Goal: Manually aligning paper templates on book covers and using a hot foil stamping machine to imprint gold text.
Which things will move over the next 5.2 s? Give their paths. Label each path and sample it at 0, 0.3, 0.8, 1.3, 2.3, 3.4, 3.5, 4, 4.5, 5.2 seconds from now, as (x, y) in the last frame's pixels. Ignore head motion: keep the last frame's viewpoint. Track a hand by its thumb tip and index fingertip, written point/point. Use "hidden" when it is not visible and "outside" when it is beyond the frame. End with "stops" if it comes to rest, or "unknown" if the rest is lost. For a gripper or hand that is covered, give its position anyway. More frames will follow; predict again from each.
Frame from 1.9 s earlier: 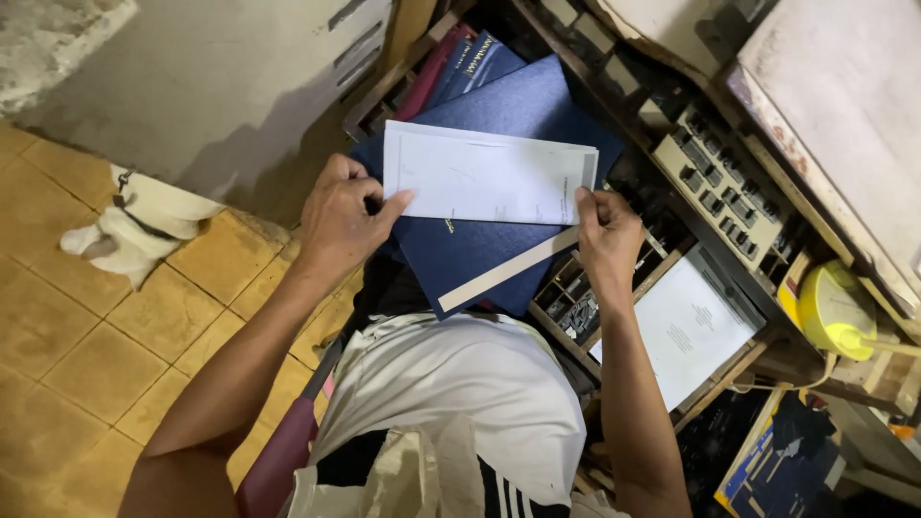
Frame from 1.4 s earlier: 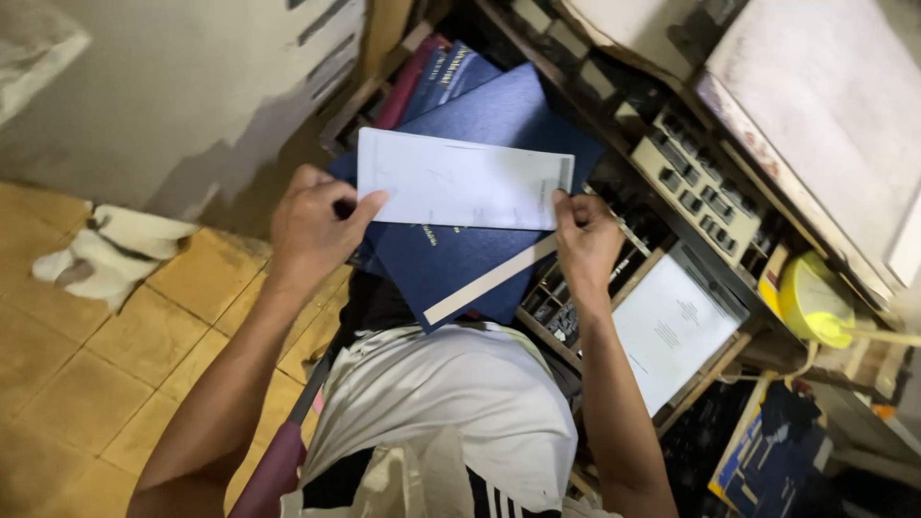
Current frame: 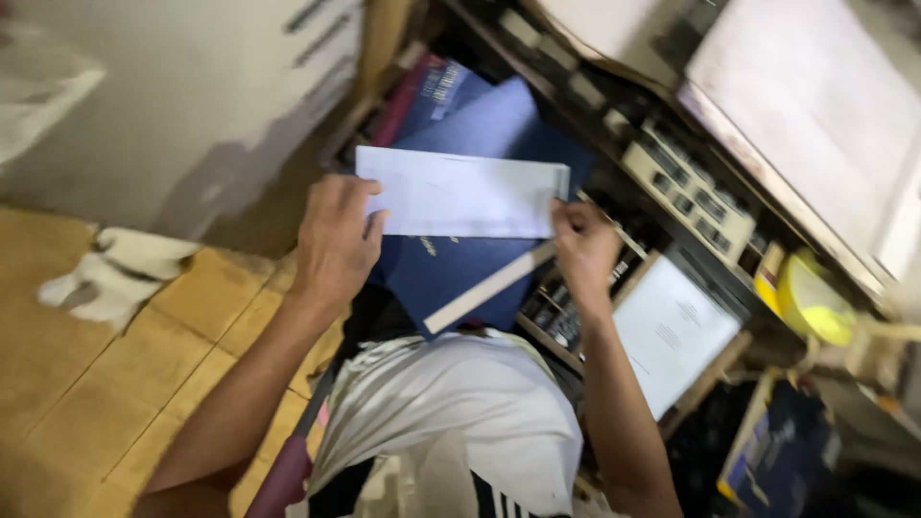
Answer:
folded white paper template: (460, 194) (456, 196) (466, 190) (466, 198) (533, 297) (477, 295) (476, 286) (476, 272) stops
navy book cover with gold text and tape strip: (468, 194) (468, 194) (468, 194) (468, 194) (460, 204) (491, 241) (490, 239) (500, 234) stops
left hand: (378, 207)/(375, 188) (448, 259)/(456, 230) (467, 291)/(457, 250) (410, 293)/(392, 241) (402, 304)/(337, 270) (413, 272)/(376, 228) (408, 260)/(380, 230) (406, 243)/(388, 223) stops
right hand: (554, 206)/(558, 210) (553, 206)/(554, 211) (447, 277)/(448, 243) (553, 270)/(545, 237) (621, 278)/(625, 280) (560, 284)/(560, 295) (561, 277)/(556, 298) (556, 278)/(554, 306) stops

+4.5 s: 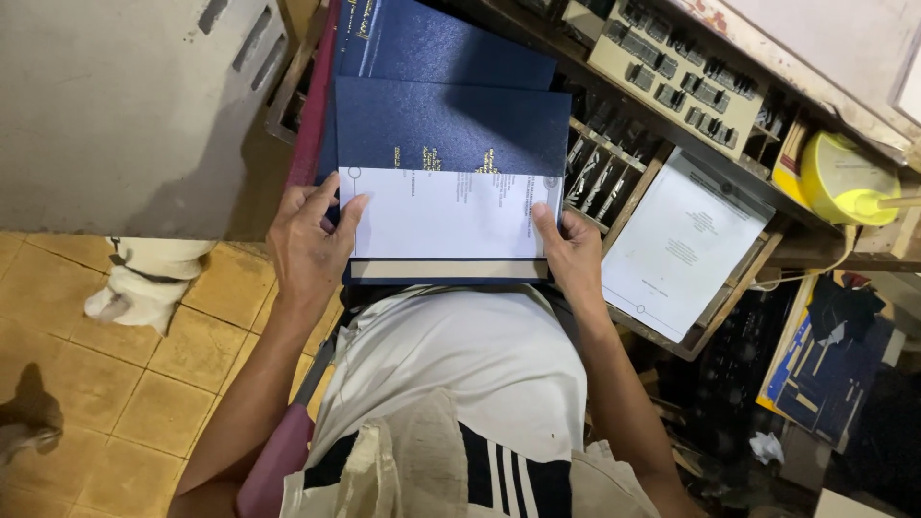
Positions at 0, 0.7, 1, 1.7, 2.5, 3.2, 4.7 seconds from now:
right hand: (541, 210)/(541, 238) (537, 208)/(536, 236) (547, 201)/(544, 212) (548, 199)/(544, 213) (545, 209)/(544, 224) stops

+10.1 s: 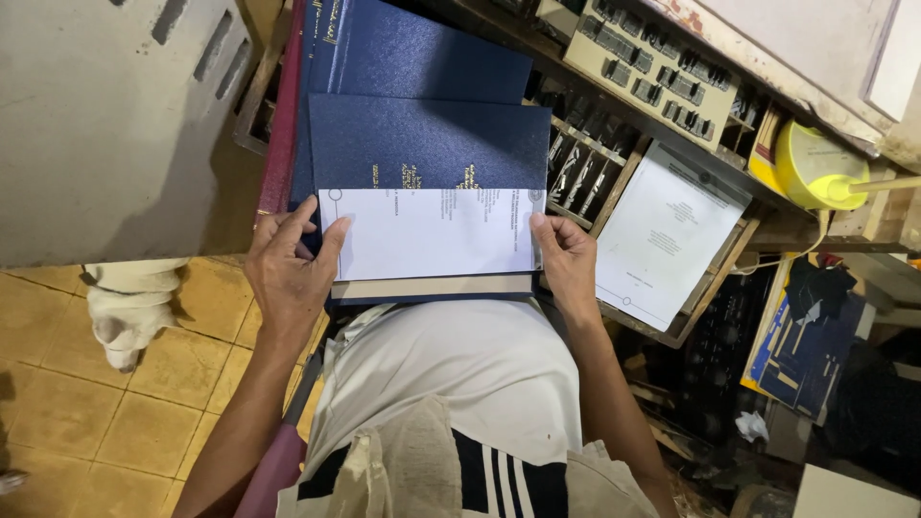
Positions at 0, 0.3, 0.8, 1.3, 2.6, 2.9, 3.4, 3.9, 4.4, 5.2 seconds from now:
left hand: (342, 221)/(310, 199) (344, 221)/(312, 200) (345, 221)/(312, 200) (347, 220)/(312, 199) (346, 220)/(312, 198) (347, 220)/(313, 198) (348, 221)/(314, 199) (353, 217)/(319, 184) (475, 248)/(481, 216) (488, 239)/(486, 199)

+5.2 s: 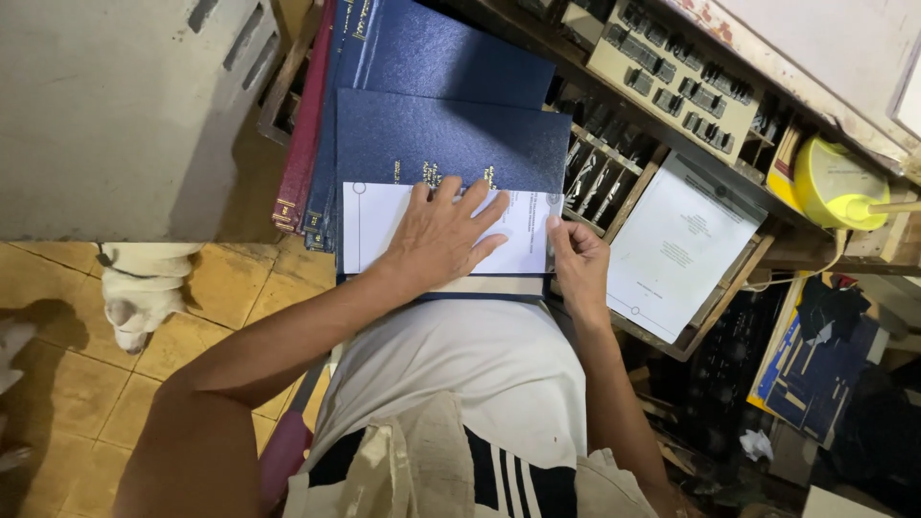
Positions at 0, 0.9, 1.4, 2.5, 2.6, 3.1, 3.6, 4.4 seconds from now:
left hand: (503, 239)/(503, 198) (500, 232)/(504, 200) (503, 226)/(505, 198) (500, 224)/(509, 195) (495, 221)/(508, 192) (483, 207)/(487, 194) (504, 193)/(501, 190) (507, 200)/(508, 204)

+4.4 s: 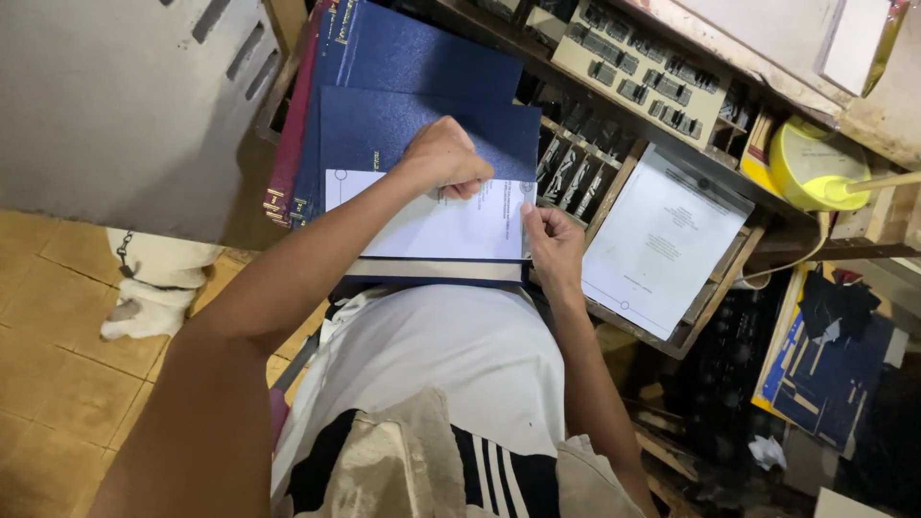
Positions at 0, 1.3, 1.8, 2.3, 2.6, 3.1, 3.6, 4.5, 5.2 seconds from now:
folded white paper template: (429, 219) (625, 239) (614, 225) (614, 225) (621, 243) stops
navy book cover with gold text and tape strip: (429, 176) (383, 189) (338, 48) (373, 80) (379, 88) (384, 91) (372, 82) (382, 114) (378, 110)
left hand: (475, 183)/(476, 187) (338, 144)/(297, 143) (198, 118)/(220, 92) (245, 140)/(261, 159) (251, 142)/(270, 158) (255, 150)/(278, 153) (257, 146)/(272, 158) (288, 163)/(293, 180) (285, 162)/(292, 176)
right hand: (524, 203)/(517, 217) (684, 251)/(710, 248) (522, 217)/(516, 228) (543, 182)/(557, 161) (573, 221)/(598, 205) (564, 233)/(598, 213) stops

